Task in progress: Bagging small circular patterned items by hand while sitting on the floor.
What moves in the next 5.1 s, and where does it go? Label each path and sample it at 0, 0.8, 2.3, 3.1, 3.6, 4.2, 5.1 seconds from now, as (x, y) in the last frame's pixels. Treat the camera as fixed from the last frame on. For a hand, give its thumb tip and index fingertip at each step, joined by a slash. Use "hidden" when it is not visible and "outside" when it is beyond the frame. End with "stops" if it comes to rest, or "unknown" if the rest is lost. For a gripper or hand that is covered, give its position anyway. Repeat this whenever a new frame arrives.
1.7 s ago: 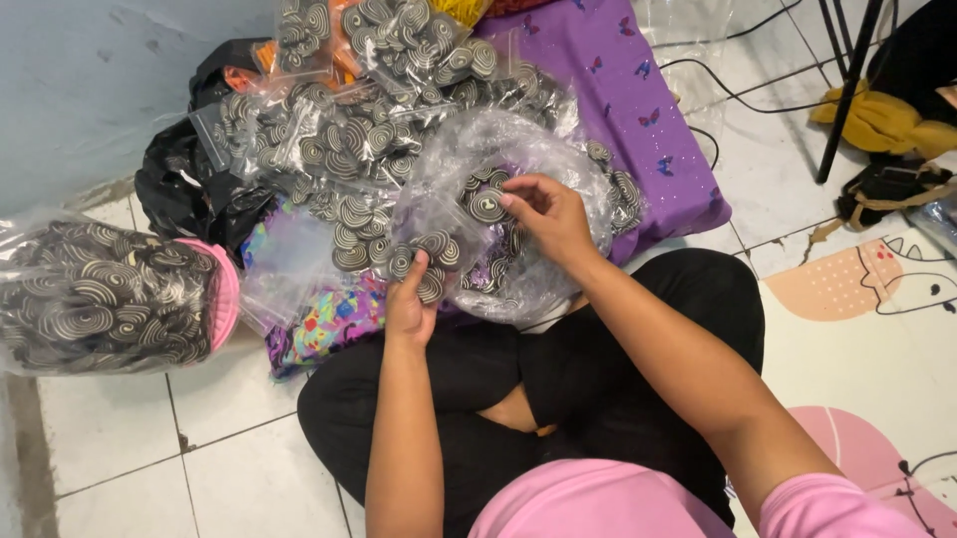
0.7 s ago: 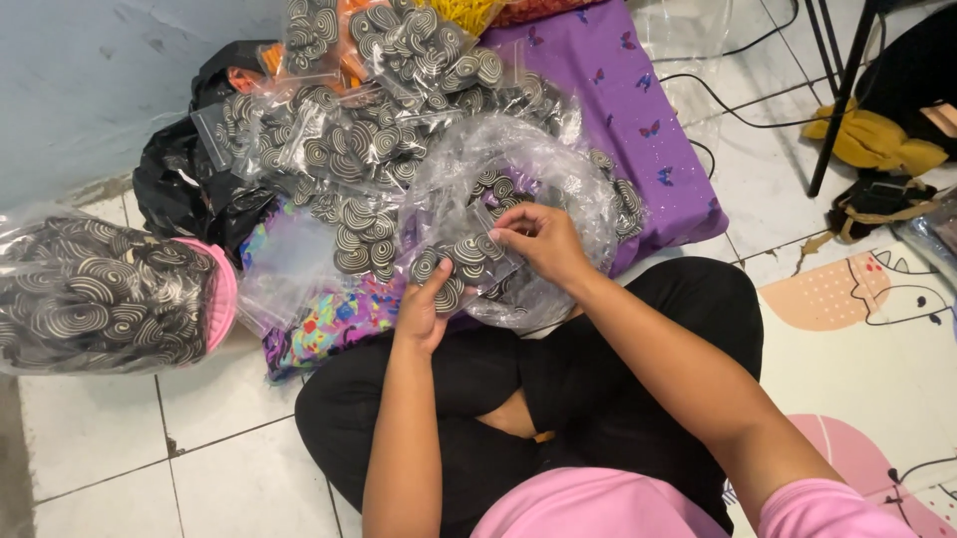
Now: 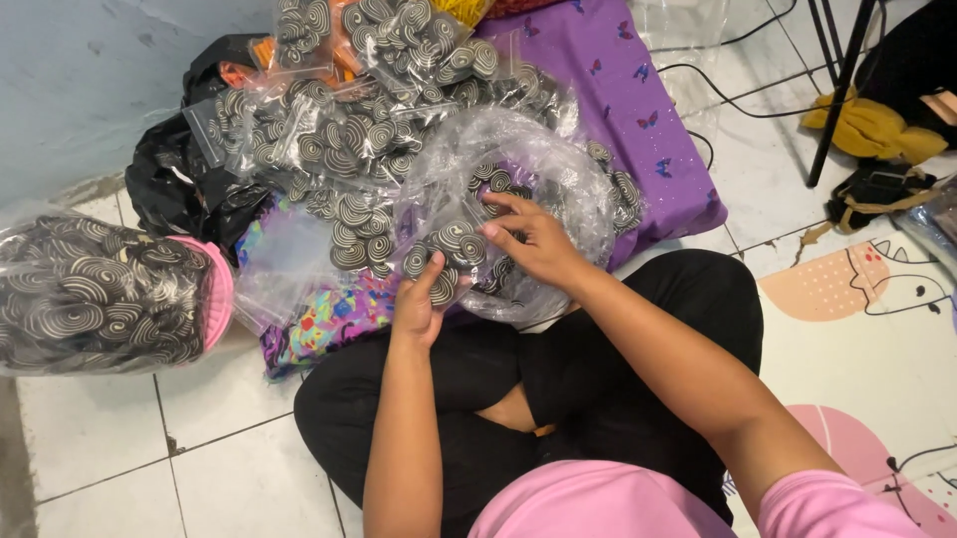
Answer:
right hand: (483, 229)/(476, 230) (505, 267)/(499, 217) (498, 226)/(505, 213) (487, 234)/(482, 225) (485, 236)/(479, 219) (491, 243)/(490, 247) (491, 243)/(502, 256)

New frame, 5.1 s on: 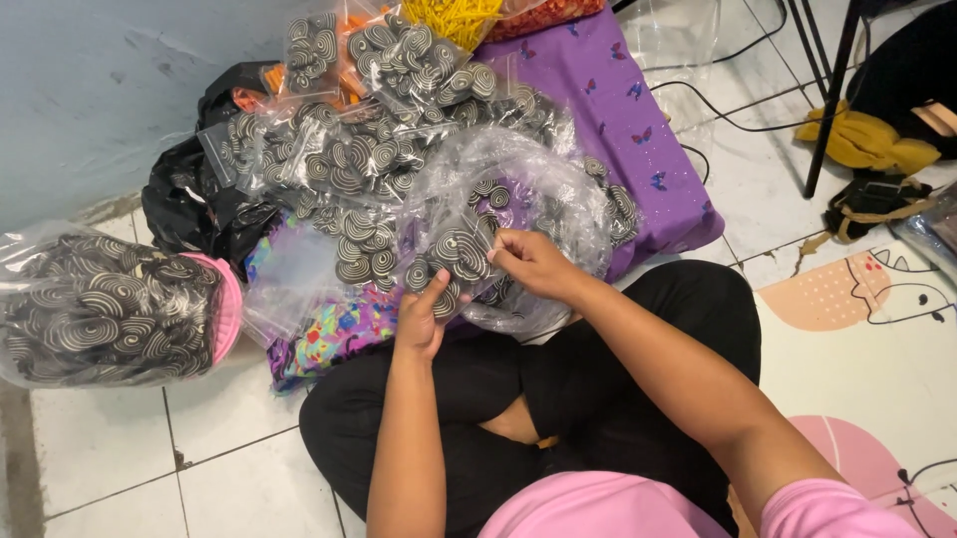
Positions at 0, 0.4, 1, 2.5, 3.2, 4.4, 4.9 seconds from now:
small clear zip bag of spiral chips: (453, 263) (456, 264) (454, 269) (471, 269) (461, 265) stops
left hand: (448, 271)/(446, 264) (449, 273)/(448, 264) (453, 278)/(450, 269) (479, 277)/(468, 272) (468, 273)/(462, 270) (471, 275)/(459, 264) (469, 273)/(456, 262)
right hand: (491, 255)/(502, 267) (489, 256)/(498, 265) (489, 251)/(497, 263) (496, 230)/(497, 228) (498, 243)/(498, 244) stops

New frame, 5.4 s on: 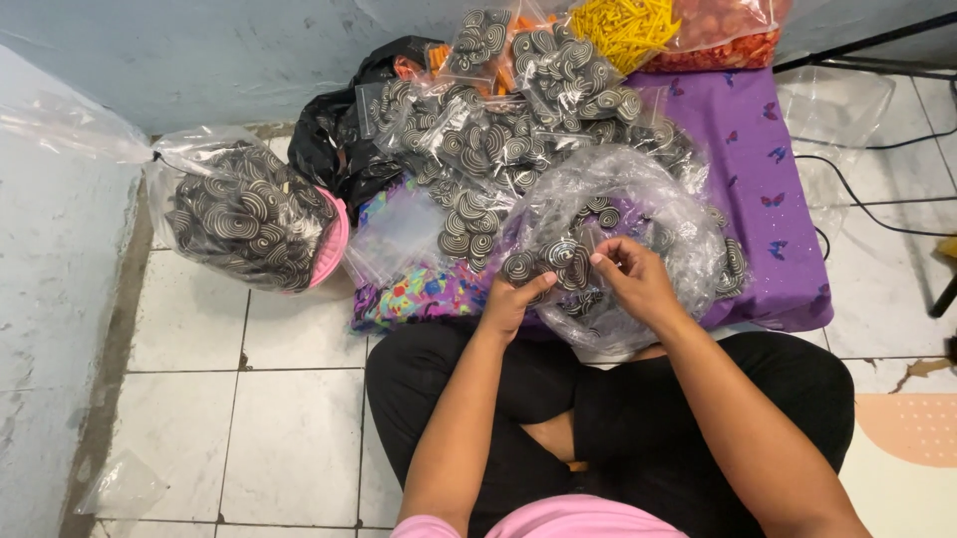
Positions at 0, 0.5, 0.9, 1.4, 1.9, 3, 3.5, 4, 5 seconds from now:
small clear zip bag of spiral chips: (552, 263) (549, 261) (548, 260) (543, 256) (553, 265) (552, 51) stops
small clear zip bag: hidden hidden hidden hidden hidden hidden hidden (412, 227) (527, 247)
left hand: (563, 272)/(552, 257) (558, 270)/(550, 255) (557, 271)/(547, 252) (544, 265)/(537, 247) (520, 255)/(527, 258) (470, 244)/(477, 241) (463, 241)/(445, 212) (408, 246)/(405, 236) (500, 252)/(505, 234)
right hand: (593, 256)/(596, 255) (592, 260)/(594, 258) (591, 261)/(592, 261) (589, 266)/(593, 276) (600, 260)/(591, 270) (597, 253)/(576, 243) (590, 261)/(579, 247) (585, 267)/(575, 252) (555, 265)/(555, 246)

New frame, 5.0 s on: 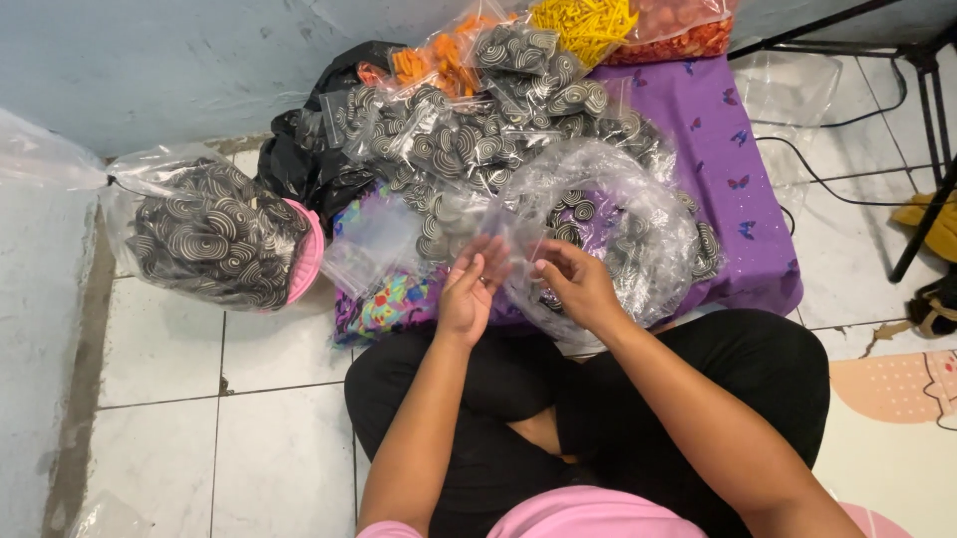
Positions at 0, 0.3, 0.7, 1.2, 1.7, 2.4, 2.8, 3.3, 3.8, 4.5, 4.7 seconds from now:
small clear zip bag: (505, 248) (505, 247) (501, 247) (497, 250) (506, 248) (508, 247) (521, 270) (523, 272) (524, 274) (533, 283) (531, 286)
round spiral-patterned chip: hidden hidden hidden hidden hidden hidden hidden hidden hidden (561, 273) (534, 294)
left hand: (478, 255)/(483, 237) (489, 248)/(494, 241) (484, 246)/(490, 241) (486, 251)/(487, 246) (511, 255)/(492, 246) (515, 261)/(495, 253) (555, 312)/(524, 227) (562, 301)/(513, 239) (560, 301)/(514, 243) (570, 311)/(527, 251) (564, 312)/(534, 259)
right hand: (535, 265)/(533, 245) (539, 252)/(532, 242) (529, 250)/(525, 237) (519, 257)/(525, 237) (530, 250)/(540, 242) (530, 263)/(531, 246) (534, 292)/(530, 264) (559, 249)/(566, 223) (566, 264)/(563, 228) (541, 278)/(547, 269) (536, 288)/(536, 291)

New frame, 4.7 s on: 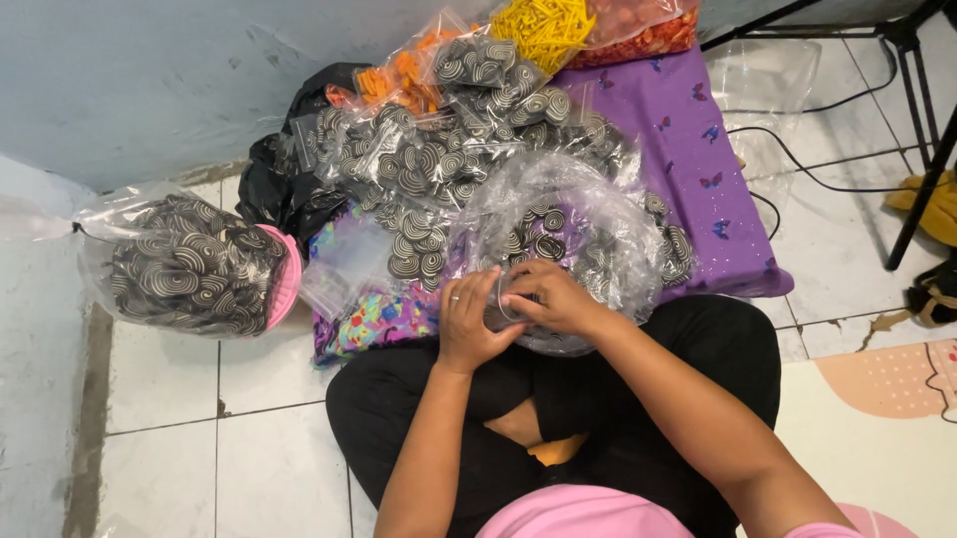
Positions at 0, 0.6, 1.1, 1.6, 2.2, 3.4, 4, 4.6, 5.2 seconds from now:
small clear zip bag: (498, 299) (471, 270) (472, 275) (476, 280) (490, 283) (489, 285) (488, 283) (495, 288) (496, 290)
round spiral-patterned chip: (501, 306) (472, 283) (460, 301) (464, 304) (473, 308) (475, 310) (475, 308) hidden hidden
round spiral-patterned chip: hidden hidden hidden hidden (538, 261) (530, 263) (502, 267) (486, 276) (482, 288)
left hand: (532, 324)/(498, 272) (441, 287)/(431, 262) (452, 287)/(450, 284) (457, 287)/(455, 284) (468, 290)/(466, 286) (471, 292)/(469, 288) (476, 291)/(474, 285) (488, 298)/(482, 284) (484, 295)/(481, 284)
right hand: (502, 300)/(504, 303) (512, 281)/(505, 282) (552, 249)/(553, 239) (558, 269)/(552, 266) (544, 251)/(539, 246) (537, 258)/(538, 245) (519, 277)/(523, 264) (512, 301)/(492, 288) (512, 303)/(491, 276)

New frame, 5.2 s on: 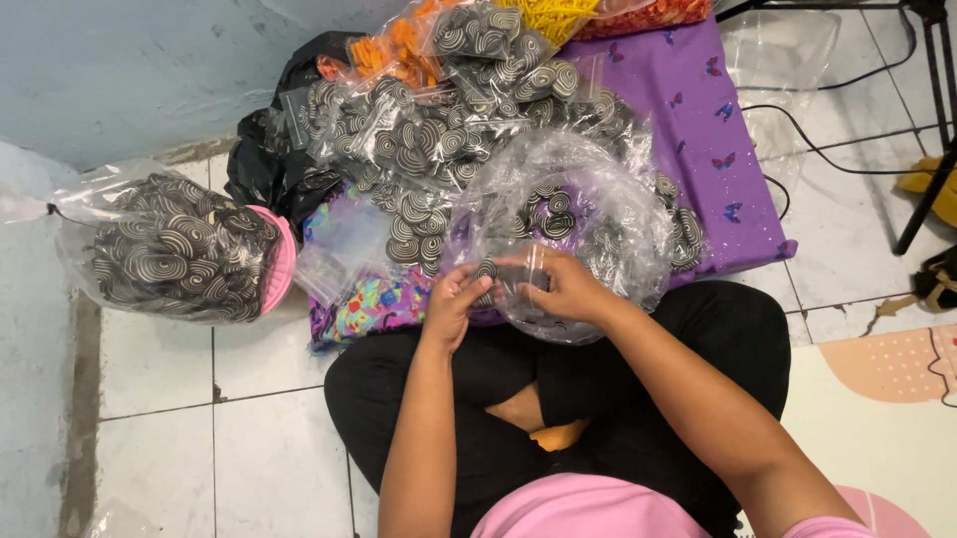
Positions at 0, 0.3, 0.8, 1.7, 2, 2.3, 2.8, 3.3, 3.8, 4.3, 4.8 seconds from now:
small clear zip bag: (501, 273) (499, 273) (494, 280) (485, 274) (481, 272) (477, 274) (480, 277) (461, 279) (475, 266) (488, 267) (490, 271)
round spiral-patterned chip: hidden hidden hidden (482, 299) (481, 298) (481, 295) (485, 298) (465, 309) (471, 300) (478, 299) (479, 303)
round spiral-patterned chip: (486, 272) (486, 273) (475, 278) (459, 275) (458, 271) (459, 273) (461, 276) (437, 284) (445, 272) (455, 272) (460, 275)
round spiral-patterned chip: (558, 224) (558, 224) (558, 224) (560, 221) (547, 240) (550, 227) (522, 220) (522, 229) (525, 233) (513, 238) (518, 270)
left hand: (488, 279)/(484, 267) (489, 283)/(482, 259) (492, 290)/(488, 274) (487, 280)/(481, 278) (484, 277)/(480, 275) (482, 276)/(478, 274) (484, 276)/(481, 273) (457, 288)/(461, 280) (463, 275)/(469, 268) (474, 277)/(479, 270) (478, 279)/(484, 267)
right hand: (518, 288)/(496, 260) (515, 282)/(499, 262) (526, 290)/(495, 278) (560, 237)/(556, 204) (548, 258)/(535, 240) (550, 237)/(559, 219) (529, 230)/(530, 198) (539, 235)/(540, 205) (538, 245)/(543, 219) (525, 249)/(530, 231) (535, 238)/(500, 239)

